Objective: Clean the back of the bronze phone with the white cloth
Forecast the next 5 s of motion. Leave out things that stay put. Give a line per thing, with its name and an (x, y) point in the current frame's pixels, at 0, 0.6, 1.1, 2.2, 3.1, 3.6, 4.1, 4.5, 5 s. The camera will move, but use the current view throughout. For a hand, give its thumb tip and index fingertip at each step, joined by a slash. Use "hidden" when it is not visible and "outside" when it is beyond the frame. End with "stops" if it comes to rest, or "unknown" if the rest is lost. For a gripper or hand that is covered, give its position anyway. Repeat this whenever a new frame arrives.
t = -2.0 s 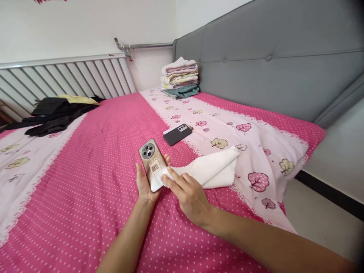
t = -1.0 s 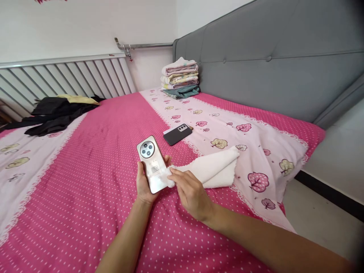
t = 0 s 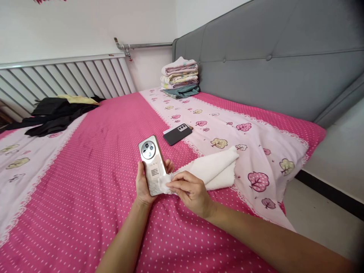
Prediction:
bronze phone: (153, 165) (171, 174) (180, 178) (181, 167) (184, 168) (186, 168) (186, 166) (181, 164) (174, 166)
white cloth: (208, 171) (214, 169) (219, 167) (218, 167) (219, 167) (219, 168) (215, 169) (214, 170) (212, 171)
left hand: (142, 163)/(165, 160) (159, 167)/(176, 169) (168, 172)/(183, 174) (174, 181)/(180, 161) (177, 182)/(183, 162) (179, 184)/(184, 164) (176, 184)/(181, 163) (170, 180)/(178, 162) (166, 173)/(178, 165)
right hand: (173, 188)/(166, 185) (189, 167)/(184, 166) (199, 157)/(196, 153) (197, 162)/(189, 153) (200, 159)/(191, 150) (201, 155)/(194, 151) (194, 160)/(188, 164) (192, 163)/(187, 169) (187, 170)/(182, 174)

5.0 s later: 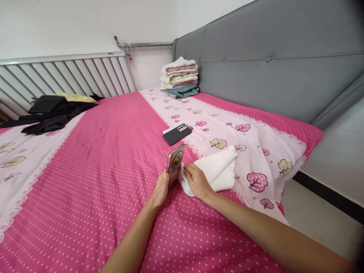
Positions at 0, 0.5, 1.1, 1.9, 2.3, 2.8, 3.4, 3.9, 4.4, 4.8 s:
bronze phone: (174, 166) (172, 166) (155, 166) (155, 165) (155, 165) (155, 165) (154, 166) (144, 165) (146, 165) (147, 165)
white cloth: (212, 171) (211, 170) (211, 170) (211, 171) (211, 171) (211, 171) (210, 168) (200, 175) (200, 176) (197, 175)
left hand: (166, 173)/(178, 165) (162, 169)/(177, 164) (140, 164)/(163, 157) (140, 164)/(161, 155) (141, 164)/(161, 154) (141, 164)/(161, 154) (139, 164)/(156, 155) (129, 166)/(146, 154) (131, 165)/(149, 154) (132, 165)/(151, 154)
right hand: (186, 170)/(181, 174) (183, 174)/(181, 181) (181, 175)/(180, 181) (183, 173)/(181, 176) (182, 174)/(181, 177) (182, 175)/(181, 178) (194, 160)/(191, 154) (207, 157)/(199, 151) (197, 165)/(202, 163) (202, 153)/(198, 152)

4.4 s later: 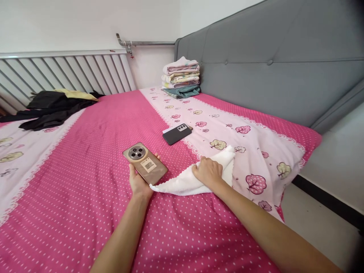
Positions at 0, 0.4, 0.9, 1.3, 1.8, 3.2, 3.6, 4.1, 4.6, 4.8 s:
bronze phone: (145, 164) (146, 164) (152, 164) (157, 165) (162, 167) (171, 172) (175, 174) (172, 172) stops
white cloth: (199, 177) (197, 175) (189, 179) (184, 186) (187, 185) (190, 185) stops
left hand: (130, 164)/(148, 153) (131, 163)/(151, 153) (137, 162)/(157, 153) (143, 162)/(164, 155) (150, 162)/(173, 160) (160, 165)/(178, 165) (165, 168)/(180, 165) (162, 166)/(181, 166) stops
right hand: (196, 165)/(202, 163) (202, 153)/(198, 152) (196, 155)/(197, 161) (185, 166)/(188, 171) (184, 181)/(178, 179) (175, 184)/(170, 184) (177, 175)/(173, 174) (171, 197)/(168, 200) stops

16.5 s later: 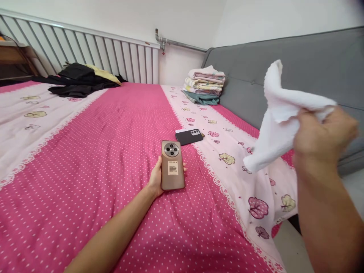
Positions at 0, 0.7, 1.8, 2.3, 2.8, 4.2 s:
bronze phone: (172, 165) (176, 168) hidden hidden hidden (164, 160)
white cloth: (282, 118) (226, 192) (212, 187) (213, 190) stops
left hand: (162, 157)/(180, 158) (167, 158)/(183, 162) (180, 171)/(192, 178) (182, 175)/(189, 187) unknown
right hand: (305, 113)/(306, 103) (197, 168)/(195, 172) (177, 180)/(174, 162) (179, 176)/(181, 157) (180, 175)/(182, 157) (184, 183)/(170, 173)

